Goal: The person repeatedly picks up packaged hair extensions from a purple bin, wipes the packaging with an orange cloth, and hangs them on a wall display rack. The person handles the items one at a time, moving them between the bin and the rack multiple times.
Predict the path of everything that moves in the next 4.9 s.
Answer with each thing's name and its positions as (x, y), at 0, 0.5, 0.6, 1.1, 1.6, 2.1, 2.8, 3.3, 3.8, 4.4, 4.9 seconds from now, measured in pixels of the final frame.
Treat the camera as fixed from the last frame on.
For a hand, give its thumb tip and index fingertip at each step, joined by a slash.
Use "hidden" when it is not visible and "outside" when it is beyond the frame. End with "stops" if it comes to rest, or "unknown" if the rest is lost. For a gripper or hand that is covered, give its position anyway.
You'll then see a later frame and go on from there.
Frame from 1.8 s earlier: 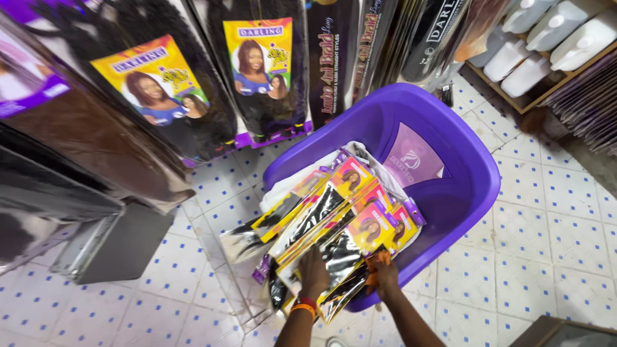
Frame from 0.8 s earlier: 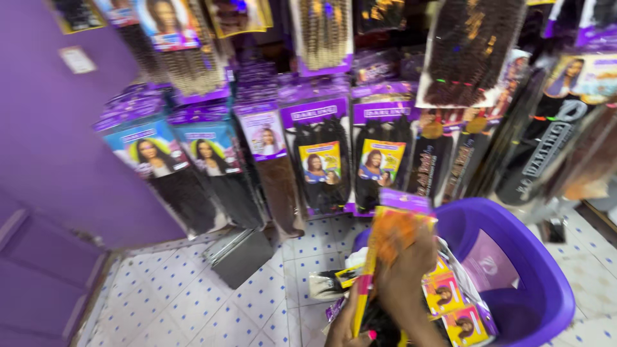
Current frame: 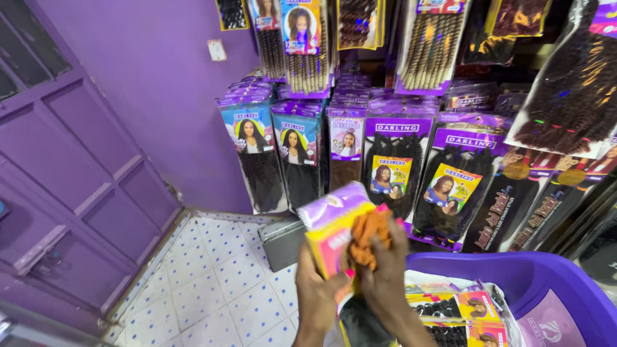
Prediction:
orange cloth: (369, 237) (396, 244) (385, 280) (295, 262) (261, 268) (216, 248) (184, 85) outside outside outside outside
short yellow pack of black hair: (355, 280) (316, 267) (318, 269) (318, 249) (260, 236) (227, 218) (134, 157) (152, 74) outside outside outside
left hand: (342, 272)/(323, 230) (290, 255)/(268, 215) (298, 246)/(275, 208) (292, 265)/(310, 260) (256, 256)/(273, 243) (218, 242)/(232, 226) (187, 179)/(139, 144) (150, 16)/(151, 15) outside outside outside
right hand: (363, 259)/(366, 240) (385, 261)/(395, 244) (361, 309)/(354, 259) (288, 268)/(276, 218) (284, 220)/(261, 193) (227, 221)/(212, 195) (176, 92)/(179, 81) outside outside outside outside

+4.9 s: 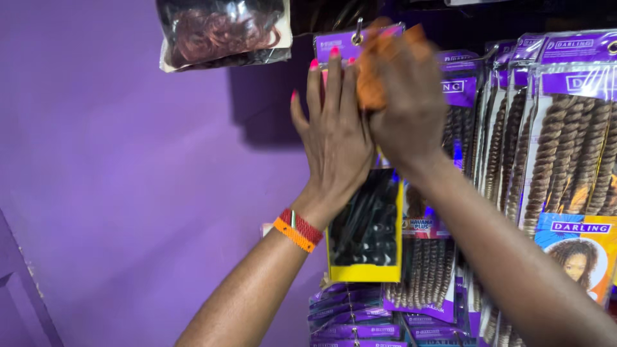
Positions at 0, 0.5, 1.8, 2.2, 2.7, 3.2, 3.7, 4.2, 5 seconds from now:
short yellow pack of black hair: (362, 159) (358, 132) hidden hidden hidden hidden hidden (361, 171) (361, 171)
left hand: (368, 109)/(349, 62) (359, 99)/(347, 59) unknown
right hand: (374, 71)/(373, 33) (376, 93)/(367, 57) unknown

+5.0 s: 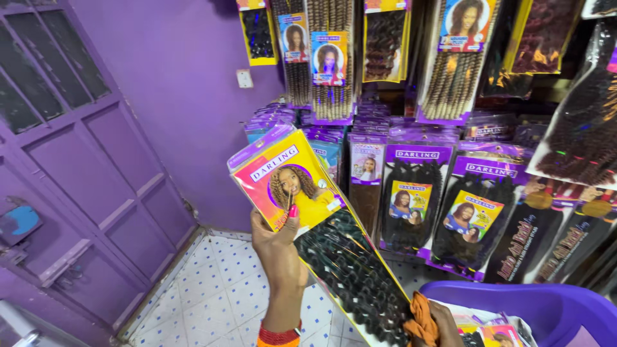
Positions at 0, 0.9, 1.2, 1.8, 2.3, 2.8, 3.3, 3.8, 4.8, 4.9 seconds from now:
orange cloth: (420, 321) (270, 243) (190, 179) (164, 258) (201, 115) (242, 54) outside outside outside (248, 10)
long yellow pack of black curls: (326, 236) (236, 226) (204, 228) (119, 217) (173, 175) (212, 102) (221, 29) (229, 20) (237, 14) (235, 13)
left hand: (297, 211)/(273, 194) (248, 220)/(224, 196) (182, 229)/(212, 212) (110, 220)/(145, 193) (220, 178)/(179, 145) (209, 52)/(208, 51) outside outside (247, 20)/(242, 2) (249, 32)/(244, 14)
right hand: (418, 320)/(419, 298) (259, 258)/(277, 233) (193, 190)/(192, 155) (157, 265)/(169, 233) (193, 117)/(197, 107) (232, 58)/(234, 47) outside outside (254, 15)/outside (256, 25)/(247, 8)

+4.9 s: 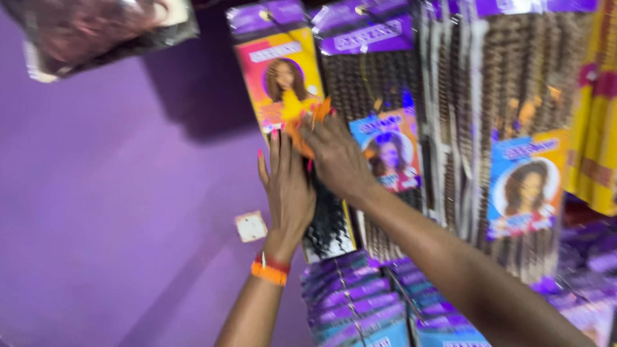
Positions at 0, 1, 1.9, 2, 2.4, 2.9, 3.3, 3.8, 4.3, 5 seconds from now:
orange cloth: (305, 127) hidden outside outside outside outside hidden hidden hidden hidden
long yellow pack of black curls: (297, 140) hidden hidden hidden hidden (582, 309) (582, 309) (582, 309) hidden hidden

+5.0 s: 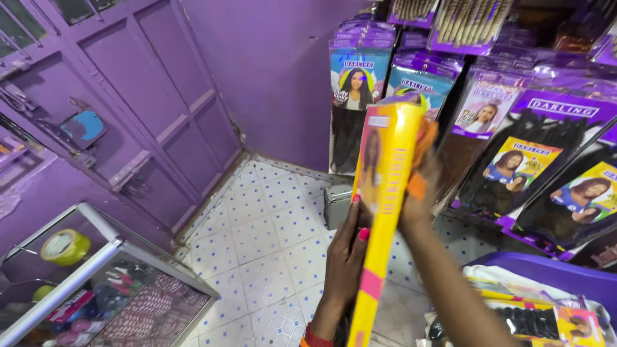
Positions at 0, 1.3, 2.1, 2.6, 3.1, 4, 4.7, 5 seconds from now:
orange cloth: (422, 159) outside outside outside outside outside (508, 199) outside
long yellow pack of brown curls: (384, 217) outside outside outside outside outside stops
left hand: (365, 234)/(348, 202) outside outside outside outside outside (493, 195)/(500, 187) (515, 320)/(528, 311)
right hand: (412, 153)/(408, 136) outside outside outside outside outside (502, 202)/(504, 192) outside

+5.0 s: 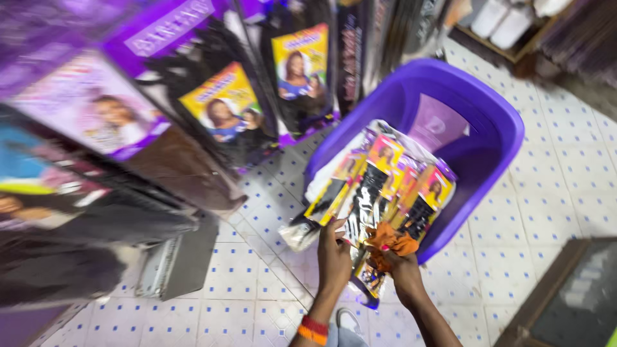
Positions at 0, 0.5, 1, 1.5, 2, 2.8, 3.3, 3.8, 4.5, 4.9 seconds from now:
orange cloth: (390, 243) (418, 251) (417, 170) (479, 135) (399, 164) outside outside hidden hidden hidden
long yellow pack of black waves: (369, 191) (371, 194) (396, 196) (417, 181) (348, 223) outside outside hidden hidden hidden
left hand: (346, 244)/(344, 224) (350, 227)/(333, 223) (368, 239)/(365, 221) (374, 257)/(370, 230) (342, 244)/(318, 214) outside unknown
right hand: (385, 247)/(379, 237) (414, 251)/(413, 247) (414, 190)/(415, 176) (454, 146)/(465, 133) (366, 141)/(370, 118) unknown

